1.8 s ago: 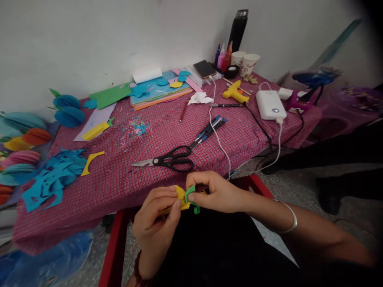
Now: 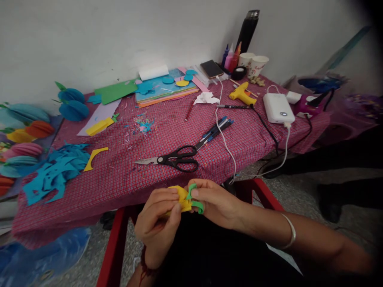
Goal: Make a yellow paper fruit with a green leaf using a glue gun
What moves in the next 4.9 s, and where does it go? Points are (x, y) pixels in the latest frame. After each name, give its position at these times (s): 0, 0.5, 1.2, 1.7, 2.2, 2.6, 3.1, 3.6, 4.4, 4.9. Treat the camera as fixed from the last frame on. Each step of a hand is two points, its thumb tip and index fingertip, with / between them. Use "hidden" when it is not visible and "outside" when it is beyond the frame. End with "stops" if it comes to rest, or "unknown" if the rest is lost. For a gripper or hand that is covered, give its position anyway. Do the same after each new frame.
yellow folded paper fruit: (182, 199) (183, 203) (175, 204) (178, 199) (177, 203) (160, 192) (153, 194) (162, 198) (168, 199) (164, 187)
green paper leaf: (191, 191) (199, 185) (198, 177) (198, 181) (196, 184) (185, 133) (181, 134) stops
curled green paper stem: (199, 206) (198, 213) (195, 205) (196, 204) (195, 205) (171, 196) (169, 196) (179, 203) (181, 193) (183, 187)
left hand: (176, 201)/(179, 207) (173, 205)/(177, 211) (176, 214)/(176, 219) (178, 211)/(180, 214) (175, 212)/(179, 216) (152, 193)/(156, 198) (145, 196)/(147, 203) (154, 199)/(157, 205) (161, 200)/(164, 206) (163, 197)/(164, 201)
right hand: (190, 194)/(192, 196) (194, 193)/(198, 193) (194, 179)/(194, 182) (197, 185)/(197, 186) (194, 188)/(194, 189) (186, 135)/(185, 139) (186, 133)/(181, 133) (174, 201)/(168, 197) (174, 194)/(177, 199) (164, 202)/(171, 196)

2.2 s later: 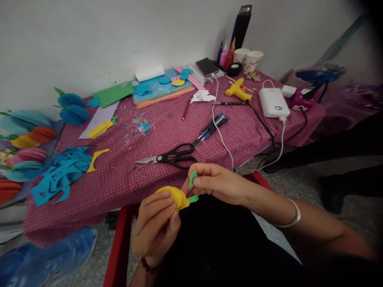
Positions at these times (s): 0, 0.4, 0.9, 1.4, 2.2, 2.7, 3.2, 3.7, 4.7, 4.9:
yellow folded paper fruit: (176, 197) (160, 188) (154, 190) (161, 193) (167, 193) (164, 183) (167, 184) (166, 190) (184, 193) (186, 192)
green paper leaf: (193, 179) (183, 131) (180, 133) stops
curled green paper stem: (193, 199) (171, 191) (168, 191) (178, 197) (179, 187) (182, 182) (181, 181) (176, 167) (184, 180) (186, 179)
left hand: (175, 206)/(178, 209) (152, 189)/(156, 194) (146, 192)/(148, 198) (154, 194)/(157, 200) (161, 195)/(164, 200) (163, 192)/(164, 196) (159, 188)/(162, 190) (170, 206)/(169, 206) (186, 195)/(187, 197) (187, 195)/(188, 198)
right hand: (191, 182)/(191, 184) (183, 133)/(182, 137) (184, 132)/(179, 132) (173, 195)/(167, 191) (173, 189)/(176, 193) (164, 196)/(170, 191) (166, 191)/(169, 188) (174, 186)/(181, 185) (185, 197)/(193, 193) (187, 197)/(193, 191)

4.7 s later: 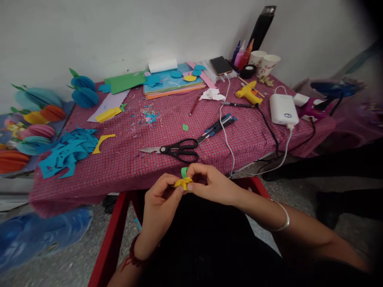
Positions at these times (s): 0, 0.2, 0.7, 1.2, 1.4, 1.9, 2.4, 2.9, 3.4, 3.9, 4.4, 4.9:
yellow folded paper fruit: (184, 183) (185, 184) (186, 187) (183, 186) (185, 187) (193, 186) (191, 186) (188, 189) (192, 190) (177, 182) (168, 178) (163, 183)
curled green paper stem: (184, 171) (186, 171) (179, 169) (188, 177) (191, 173) (192, 174) (191, 174) (191, 177) (195, 170) (176, 124) (157, 126) (157, 126)
left hand: (185, 186)/(186, 188) (186, 186)/(186, 189) (183, 182)/(184, 184) (184, 186)/(187, 185) (184, 190)/(186, 184) (186, 191)/(193, 189) (185, 190)/(190, 185) (187, 187)/(189, 191) (189, 184)/(188, 186) (174, 179)/(175, 178) (165, 178)/(165, 176) (161, 180)/(155, 169)
right hand: (184, 188)/(192, 184) (185, 188)/(192, 184) (187, 188)/(189, 183) (187, 185)/(191, 183) (188, 180)/(194, 181) (188, 181)/(195, 181) (187, 180)/(194, 182) (188, 182)/(195, 187) (189, 175)/(193, 180) (178, 128)/(183, 133) (173, 131)/(170, 133) (185, 154)/(173, 147)

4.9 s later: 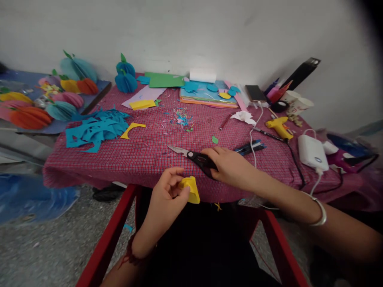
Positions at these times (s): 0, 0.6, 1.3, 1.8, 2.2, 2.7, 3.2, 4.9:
yellow folded paper fruit: (190, 190) (179, 188) (186, 187) (188, 187) (185, 187) (187, 189) (188, 189) (190, 191)
black-handled scissors: (197, 158) (222, 192) (215, 194) (217, 196) (225, 187) (225, 196) (226, 196) (229, 197)
left hand: (190, 187)/(184, 172) (180, 190)/(171, 162) (190, 189)/(176, 159) (193, 189)/(178, 157) (189, 187)/(176, 156) (190, 191)/(184, 158) (193, 191)/(189, 160) (194, 192)/(194, 164)
right hand: (212, 166)/(202, 155) (232, 216)/(217, 184) (226, 213)/(212, 188) (228, 210)/(214, 187) (234, 204)/(221, 180) (238, 209)/(220, 186) (239, 211)/(222, 187) (250, 206)/(227, 187)

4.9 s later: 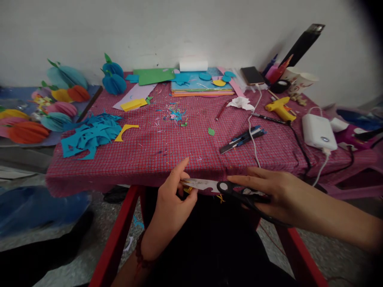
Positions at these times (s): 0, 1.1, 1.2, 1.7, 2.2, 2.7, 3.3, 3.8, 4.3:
yellow folded paper fruit: (187, 187) (183, 193) (185, 190) (183, 180) (188, 187) (194, 184) (202, 180) (196, 184) (199, 193)
green paper leaf: (211, 132) (211, 132) (211, 132) (209, 130) (202, 153) (213, 175) (225, 173) (222, 173) (214, 180)
black-handled scissors: (229, 189) (164, 150) (165, 148) stops
left hand: (192, 188)/(188, 160) (180, 187)/(181, 181) (180, 185)/(180, 178) (184, 179)/(179, 167) (188, 181)/(182, 172) (174, 165)/(186, 168) (202, 184)/(199, 173) (192, 181)/(188, 173) (198, 188)/(190, 174)
right hand: (250, 196)/(225, 179) (175, 159)/(168, 150) (178, 159)/(172, 153) (208, 131)/(214, 133) (202, 155)/(204, 158) (212, 172)/(217, 176) (222, 178)/(226, 178) (220, 175)/(224, 178) (216, 183)/(218, 187)

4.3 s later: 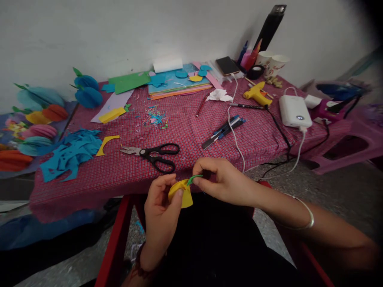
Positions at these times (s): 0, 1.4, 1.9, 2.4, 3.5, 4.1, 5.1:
yellow folded paper fruit: (182, 194) (198, 202) (187, 200) (177, 199) (175, 202) (178, 202) (179, 201)
green paper leaf: (193, 179) (190, 140) stops
yellow glue gun: (257, 94) (257, 94) (254, 91) (313, 66) (234, 213) (234, 213) (237, 212)
left hand: (180, 189)/(171, 177) (187, 184)/(199, 182) (159, 186)/(190, 184) (157, 184)/(181, 186) (139, 201)/(179, 192) (143, 200)/(182, 193) (148, 192)/(181, 191)
right hand: (195, 182)/(197, 185) (268, 118)/(271, 126) (248, 95)/(263, 102) (314, 75)/(277, 85) (221, 231)/(226, 214) (221, 229)/(228, 213) (223, 225)/(230, 211)

